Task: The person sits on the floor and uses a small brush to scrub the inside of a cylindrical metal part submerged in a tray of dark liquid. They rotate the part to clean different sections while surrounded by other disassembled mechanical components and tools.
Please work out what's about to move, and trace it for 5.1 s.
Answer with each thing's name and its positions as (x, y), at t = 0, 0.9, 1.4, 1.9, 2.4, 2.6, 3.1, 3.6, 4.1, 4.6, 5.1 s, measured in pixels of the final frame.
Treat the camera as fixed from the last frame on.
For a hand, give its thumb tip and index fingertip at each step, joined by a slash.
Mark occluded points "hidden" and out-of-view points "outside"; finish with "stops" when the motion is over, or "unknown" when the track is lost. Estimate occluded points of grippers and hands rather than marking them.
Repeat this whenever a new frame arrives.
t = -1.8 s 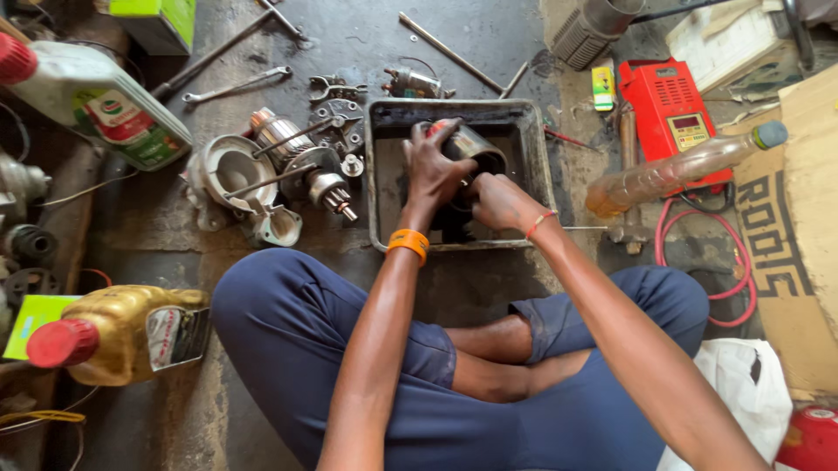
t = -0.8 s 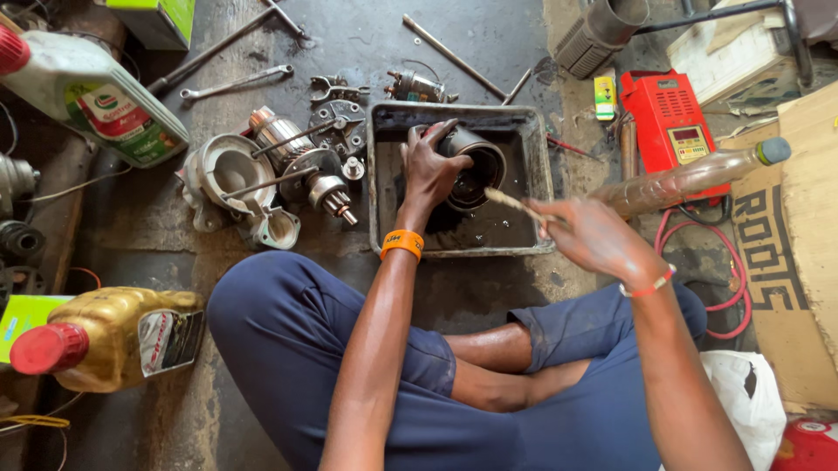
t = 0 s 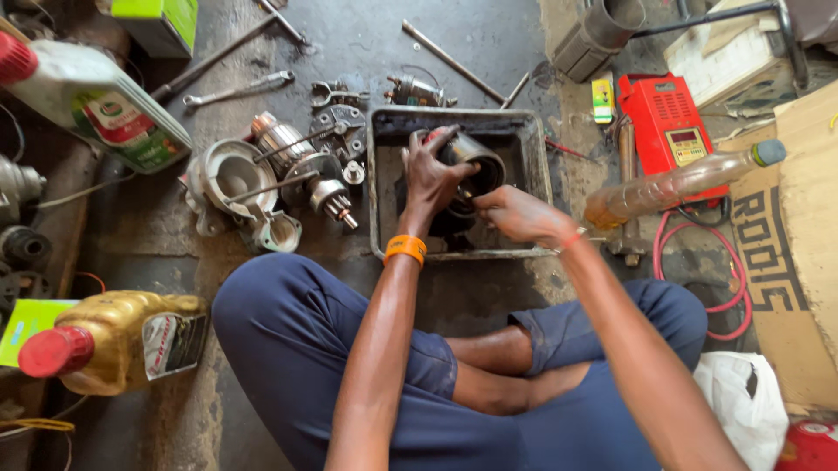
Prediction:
small toothbrush-style brush: (473, 199) (472, 199) (472, 200) (484, 206) (487, 210) (487, 212) (487, 206) (479, 199) (488, 202) (496, 198) (489, 195)
right hand: (483, 215)/(473, 222) (478, 220)/(482, 219) (489, 223)/(478, 216) (499, 221)/(481, 209) (501, 221)/(492, 213) (497, 224)/(486, 213) (499, 219)/(489, 210) (495, 212)/(490, 209) (502, 210)/(489, 200) (509, 211)/(509, 211) (482, 208)/(486, 202)

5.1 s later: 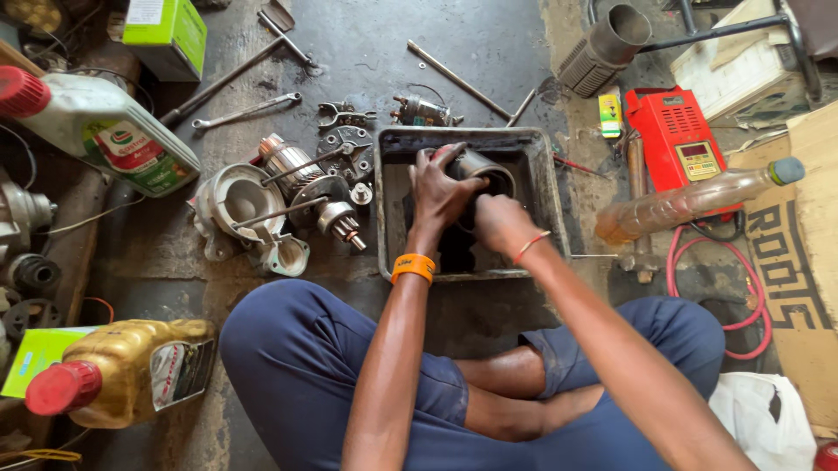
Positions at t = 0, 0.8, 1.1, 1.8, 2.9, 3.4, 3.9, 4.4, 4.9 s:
small toothbrush-style brush: (494, 210) (482, 205) (539, 248) (542, 238) (516, 223) (508, 213) (499, 216) (499, 204) (488, 222)
right hand: (487, 223)/(491, 216) (495, 220)/(485, 212) (552, 264)/(537, 247) (561, 248)/(538, 229) (531, 236)/(521, 209) (527, 222)/(511, 202) (512, 224)/(495, 195) (509, 221)/(494, 212) (495, 219)/(490, 214)

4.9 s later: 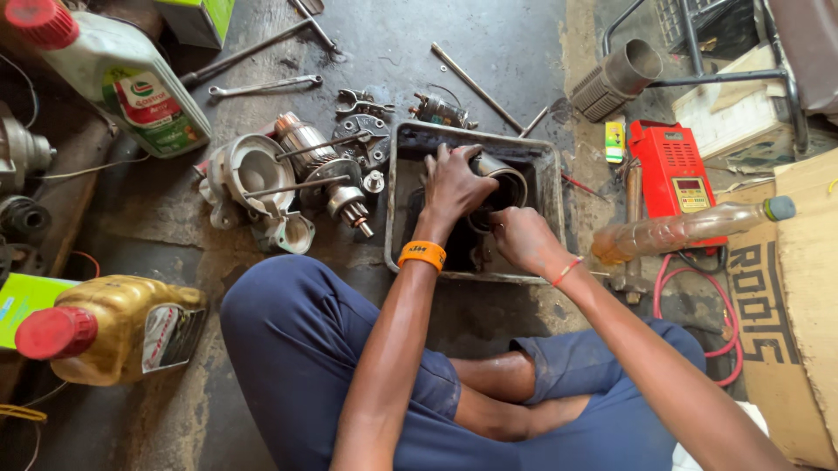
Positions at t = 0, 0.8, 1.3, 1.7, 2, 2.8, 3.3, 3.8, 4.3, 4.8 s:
small toothbrush-style brush: (495, 226) (540, 265) (542, 263) (547, 255) (522, 229) (504, 241) (511, 229) (544, 240) (565, 259) (544, 248)
left hand: (492, 182)/(476, 143) (502, 193)/(444, 154) (516, 201)/(488, 145) (500, 205)/(491, 139) (507, 202)/(498, 138) (506, 209)/(502, 145) (506, 208)/(501, 145) (501, 179)/(460, 146) (474, 170)/(484, 150) (460, 175)/(465, 140)
right hand: (503, 224)/(498, 219) (556, 275)/(548, 261) (554, 272)/(548, 260) (564, 270)/(555, 256) (534, 248)/(526, 236) (515, 248)/(508, 244) (527, 249)/(518, 239) (562, 267)/(552, 242) (583, 287)/(572, 261) (564, 265)/(553, 247)

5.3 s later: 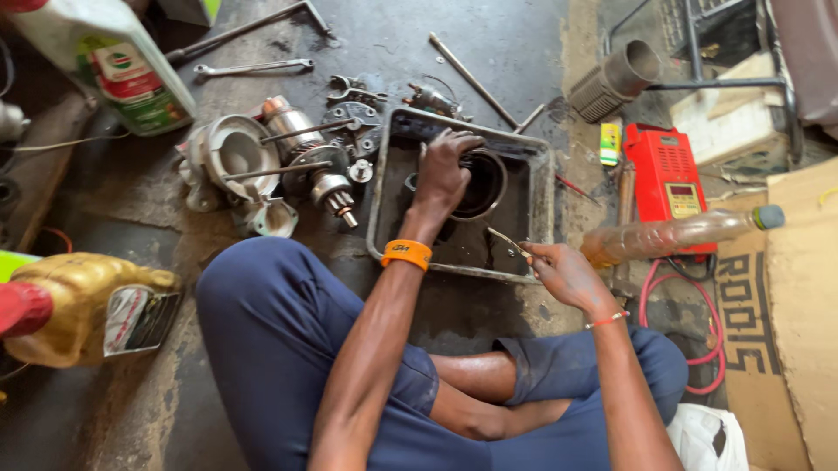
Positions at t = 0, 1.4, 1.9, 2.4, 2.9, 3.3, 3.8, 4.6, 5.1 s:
cylindrical metal motor housing: (473, 181) (494, 201) (498, 194) stops
small toothbrush-style brush: (517, 247) (515, 257) (519, 263) (516, 243) (487, 241) (495, 242) stops
left hand: (458, 165)/(481, 138) (522, 189)/(513, 163) (507, 192)/(510, 157) (513, 208)/(516, 167) (517, 213)/(522, 172) (513, 210)/(518, 171) (508, 206)/(517, 166) (512, 207)/(515, 164) (524, 206)/(517, 165)
right hand: (535, 262)/(523, 248) (524, 267)/(513, 251) (529, 269)/(524, 255) (516, 247)/(508, 242) (506, 244)/(502, 237) (508, 238)/(502, 239) (513, 253)/(505, 243) (509, 249)/(504, 242) (505, 237)/(495, 234)

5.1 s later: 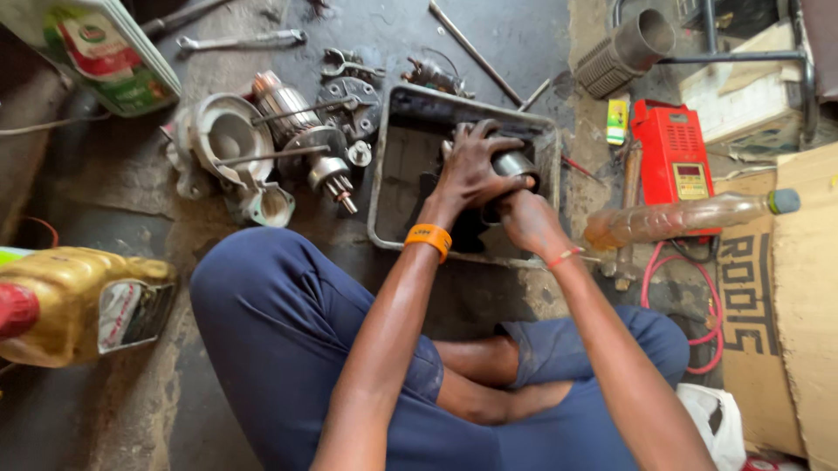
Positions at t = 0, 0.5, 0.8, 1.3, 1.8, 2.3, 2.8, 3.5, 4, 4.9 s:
cylindrical metal motor housing: (504, 175) (502, 173) (501, 172) (505, 173) (503, 178) (503, 163) (511, 159) (499, 178) (496, 170) (501, 170)
small toothbrush-style brush: (501, 227) (504, 222) (506, 219) (522, 221) (535, 246) (517, 235) (546, 222) (504, 222) (505, 219) (506, 214)
left hand: (526, 187)/(517, 143) (529, 188)/(519, 143) (526, 188)/(517, 142) (527, 184)/(516, 138) (523, 178)/(501, 129) (494, 165)/(491, 118) (500, 162)/(488, 115) (501, 177)/(508, 130) stops
right hand: (505, 219)/(495, 215) (519, 227)/(508, 221) (520, 231)/(510, 219) (523, 245)/(514, 229) (551, 272)/(539, 253) (525, 242)/(517, 241) (577, 246)/(560, 221) (516, 234)/(509, 232) (501, 227)/(495, 232) (508, 226)/(502, 222)

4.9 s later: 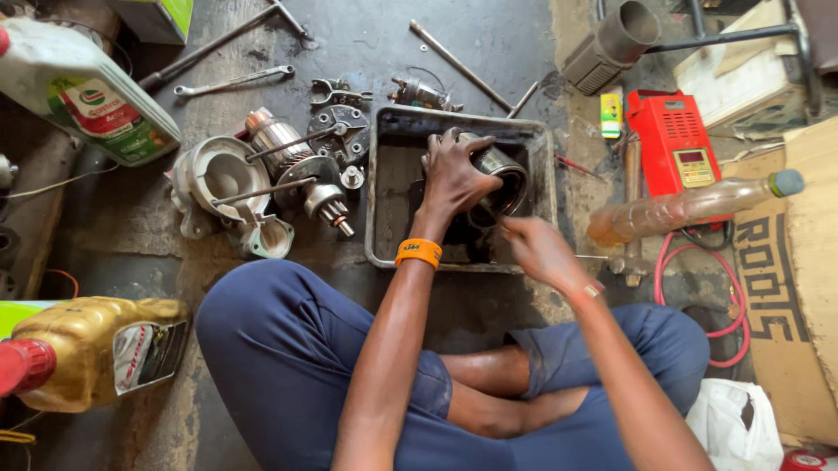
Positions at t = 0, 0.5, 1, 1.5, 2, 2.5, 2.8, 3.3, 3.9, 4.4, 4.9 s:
small toothbrush-style brush: (499, 221) (526, 239) (507, 231) (490, 226) (492, 221) (495, 229) (493, 235) (483, 223) (496, 225) (505, 228) (529, 257)
left hand: (493, 183)/(490, 136) (487, 177)/(468, 110) (483, 177)/(468, 120) (508, 198)/(503, 140) (502, 196)/(497, 141) (501, 194)/(496, 139) (502, 194)/(497, 141) (497, 196)/(492, 140) (499, 189)/(487, 136) (497, 184)/(486, 132) (484, 183)/(482, 137)
right hand: (502, 233)/(496, 229) (546, 251)/(540, 246) (524, 247)/(516, 244) (491, 225)/(493, 239) (491, 230)/(485, 243) (498, 230)/(486, 238) (496, 243)/(479, 226) (490, 235)/(486, 247) (493, 224)/(483, 234) (512, 245)/(508, 250) (557, 278)/(539, 257)

